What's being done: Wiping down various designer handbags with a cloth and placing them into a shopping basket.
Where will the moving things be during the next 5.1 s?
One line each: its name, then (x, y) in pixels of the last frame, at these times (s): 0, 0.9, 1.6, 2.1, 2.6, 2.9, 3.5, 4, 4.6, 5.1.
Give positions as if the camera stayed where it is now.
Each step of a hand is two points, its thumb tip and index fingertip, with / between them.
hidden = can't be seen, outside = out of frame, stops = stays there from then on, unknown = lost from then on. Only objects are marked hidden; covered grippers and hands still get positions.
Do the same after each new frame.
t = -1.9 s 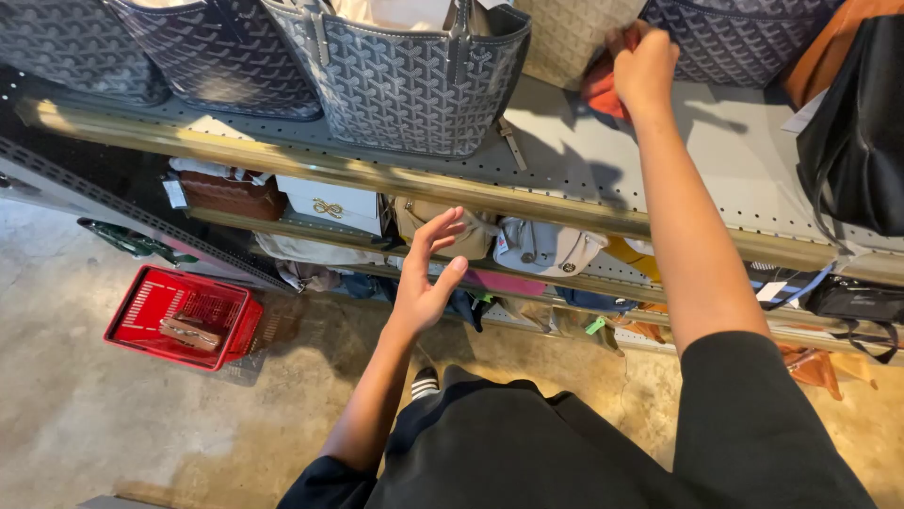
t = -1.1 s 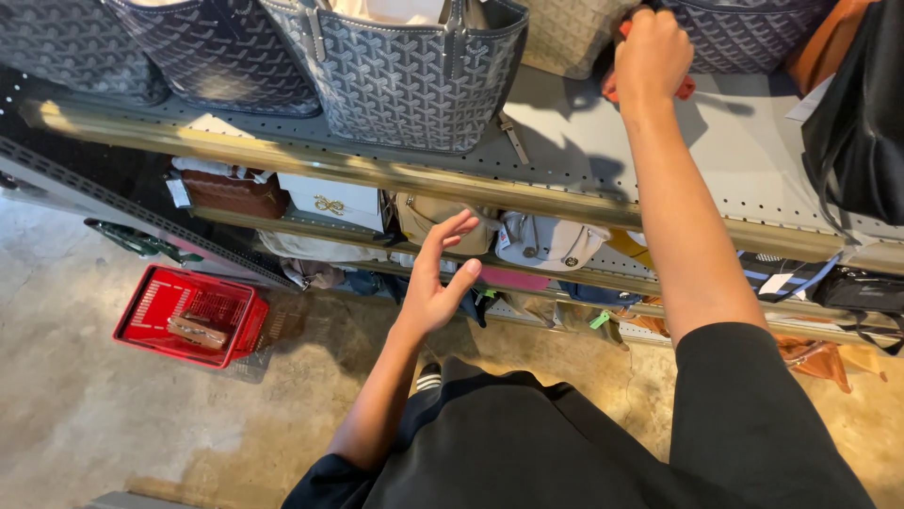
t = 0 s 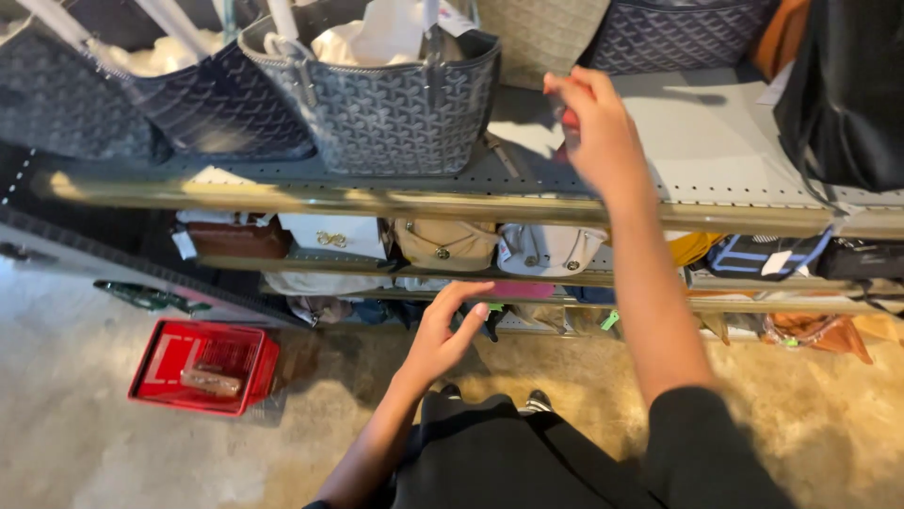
red cleaning cloth: (568, 124) (483, 381) (272, 423) (170, 431) (12, 378) outside (77, 348) (239, 365) (276, 406) (246, 394)
black patterned zip bag with tan trim: (210, 380) (210, 380) (210, 380) (210, 380) (210, 380) (210, 380) (210, 380) (210, 380) (239, 392) (222, 371)
left hand: (482, 312)/(491, 287) (459, 407)/(464, 389) (222, 506)/(237, 480) (72, 499)/(95, 470) outside outside outside (189, 378)/(196, 364) (221, 383)/(230, 374) (201, 377)/(216, 361)
right hand: (575, 131)/(549, 82) (474, 386)/(462, 370) (266, 429)/(257, 417) (165, 435)/(155, 424) (8, 394)/outside outside (34, 358)/(36, 345) (201, 377)/(208, 366) (251, 402)/(258, 385) (237, 380)/(245, 373)

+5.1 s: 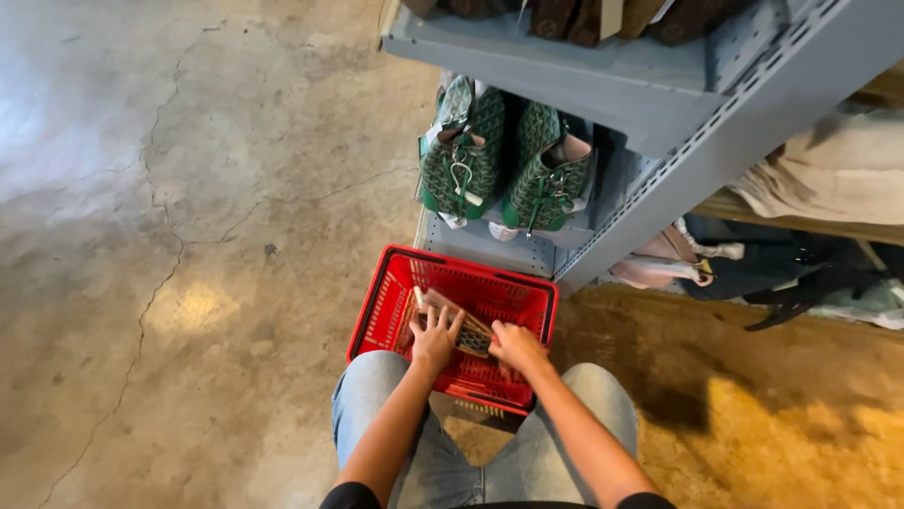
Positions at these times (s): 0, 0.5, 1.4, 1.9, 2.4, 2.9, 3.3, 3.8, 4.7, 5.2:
red cleaning cloth: (510, 370) (591, 344) hidden hidden hidden hidden hidden hidden hidden hidden
black patterned zip bag with tan trim: (465, 329) (519, 307) hidden hidden hidden hidden hidden hidden hidden hidden
left hand: (445, 335)/(462, 312) (491, 319)/(489, 269) unknown
right hand: (492, 346)/(499, 337) (563, 329)/(578, 316) unknown

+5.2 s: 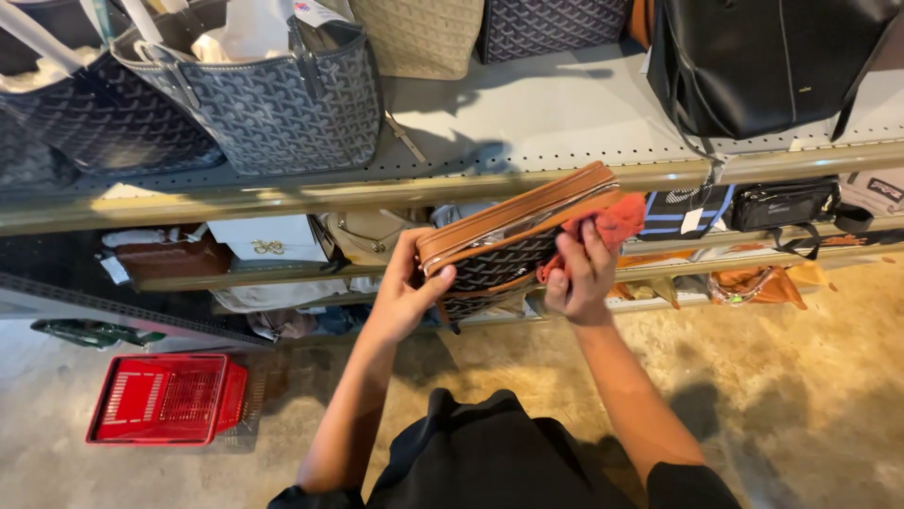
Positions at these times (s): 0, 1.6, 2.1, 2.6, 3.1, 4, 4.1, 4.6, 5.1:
red cleaning cloth: (606, 229) (518, 298) (564, 259) (651, 191) (616, 196) (555, 223) (598, 193) (558, 235) hidden
black patterned zip bag with tan trim: (514, 247) (584, 233) (549, 215) (531, 219) (518, 222) (512, 232) (512, 227) (520, 236) (533, 243)
left hand: (451, 272)/(440, 236) (512, 263)/(500, 222) (478, 250)/(465, 213) (459, 261)/(448, 222) (454, 254)/(442, 217) (465, 256)/(453, 219) (459, 255)/(447, 219) (461, 257)/(452, 214) (454, 250)/(439, 196)
right hand: (553, 274)/(557, 239) (501, 307)/(487, 319) (526, 294)/(521, 277) (580, 245)/(607, 203) (554, 238)/(556, 217) (536, 244)/(511, 249) (585, 193)/(547, 208) (534, 265)/(541, 260) (588, 249)/(593, 197)

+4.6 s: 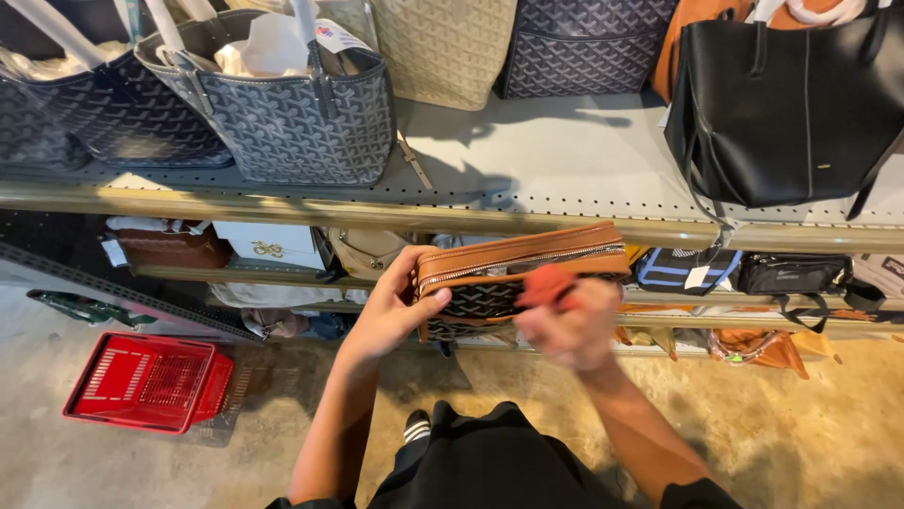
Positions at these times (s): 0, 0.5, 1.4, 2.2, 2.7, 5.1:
red cleaning cloth: (548, 287) hidden hidden (634, 277) (621, 269) (494, 351)
black patterned zip bag with tan trim: (508, 284) (523, 291) (512, 297) (519, 280) (535, 284) (530, 267)
left hand: (447, 298)/(444, 253) (440, 290)/(434, 232) (456, 342)/(427, 278) (470, 333)/(439, 282) (494, 346)/(457, 296) (472, 340)/(438, 293)
right hand: (520, 315)/(529, 310) (578, 304)/(591, 251) (600, 276)/(608, 235) (574, 315)/(635, 261) (583, 306)/(600, 269) (477, 380)/(480, 363)

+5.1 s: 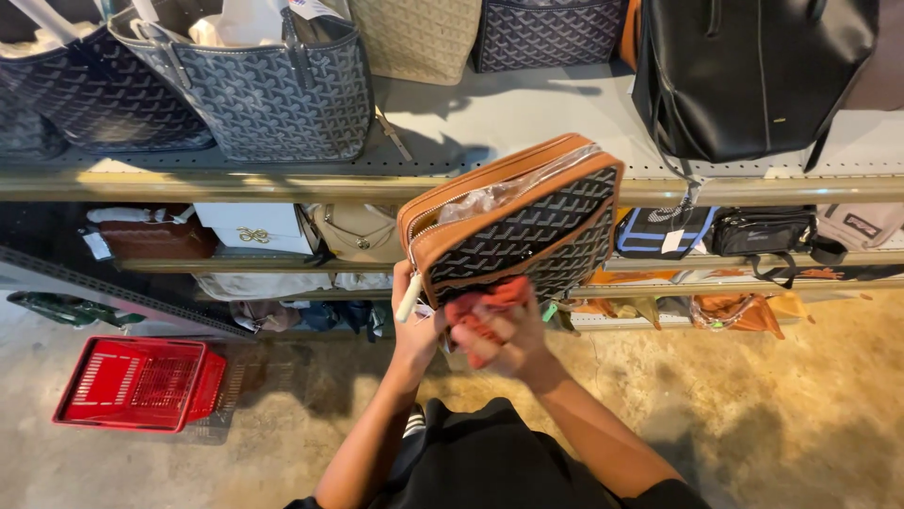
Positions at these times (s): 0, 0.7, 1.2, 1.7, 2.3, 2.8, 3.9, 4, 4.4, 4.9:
red cleaning cloth: (483, 312) (574, 245) (521, 261) (489, 302) (522, 292) (544, 251) (533, 315) (586, 279) (516, 325) (520, 332)
black patterned zip bag with tan trim: (514, 229) (508, 241) (504, 239) (507, 223) (504, 226) (500, 233) (520, 215) (519, 228) (535, 223) (533, 220)
left hand: (462, 303)/(426, 261) (465, 302)/(430, 258) (466, 315)/(432, 266) (463, 306)/(422, 260) (471, 311)/(425, 264) (481, 319)/(433, 272) (481, 298)/(439, 254) (471, 303)/(431, 256) (480, 291)/(447, 252) (483, 299)/(447, 256)
right hand: (469, 342)/(470, 324) (560, 253)/(573, 236) (496, 308)/(490, 270) (473, 337)/(460, 310) (490, 309)/(479, 314) (505, 303)/(496, 285) (566, 268)/(536, 250) (608, 249)/(578, 227) (541, 298)/(512, 285) (546, 305)/(525, 303)

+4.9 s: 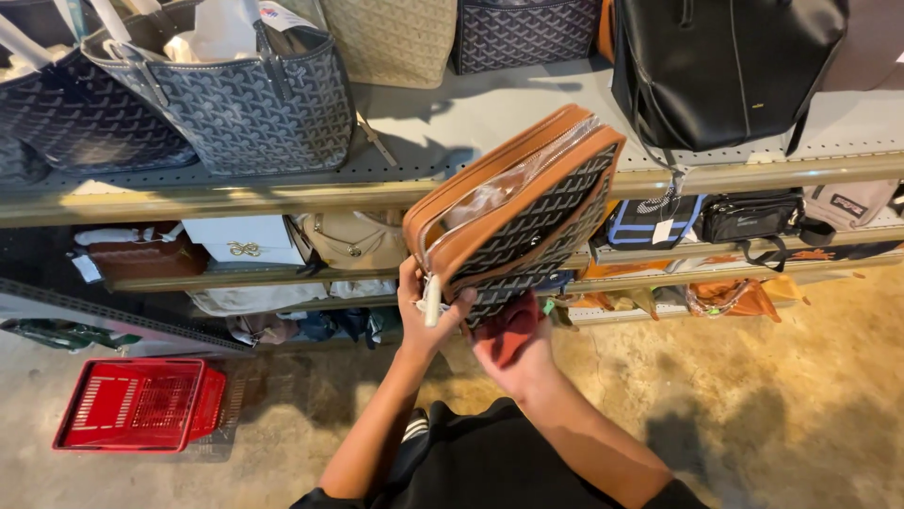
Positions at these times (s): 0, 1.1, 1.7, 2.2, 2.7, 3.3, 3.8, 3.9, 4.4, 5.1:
red cleaning cloth: (510, 327) (535, 310) (508, 327) (586, 196) (558, 209) (571, 203) (494, 277) (532, 228) (565, 207) (558, 198)
black patterned zip bag with tan trim: (516, 215) (513, 224) (505, 228) (493, 249) (481, 245) (478, 251) (472, 225) (469, 228) (475, 241) (484, 243)
left hand: (471, 295)/(433, 255) (467, 305)/(428, 258) (449, 293)/(415, 244) (460, 311)/(428, 261) (452, 310)/(422, 265) (449, 312)/(414, 267) (443, 297)/(397, 255) (452, 294)/(403, 252) (444, 302)/(404, 258) (463, 307)/(427, 266)
right hand: (534, 299)/(513, 298) (565, 257)/(534, 245) (530, 282)/(511, 285) (565, 223)/(582, 179) (538, 243)/(550, 186) (570, 223)/(562, 185) (468, 304)/(461, 274) (499, 284)/(499, 236) (569, 224)/(562, 183) (553, 207)/(550, 169)

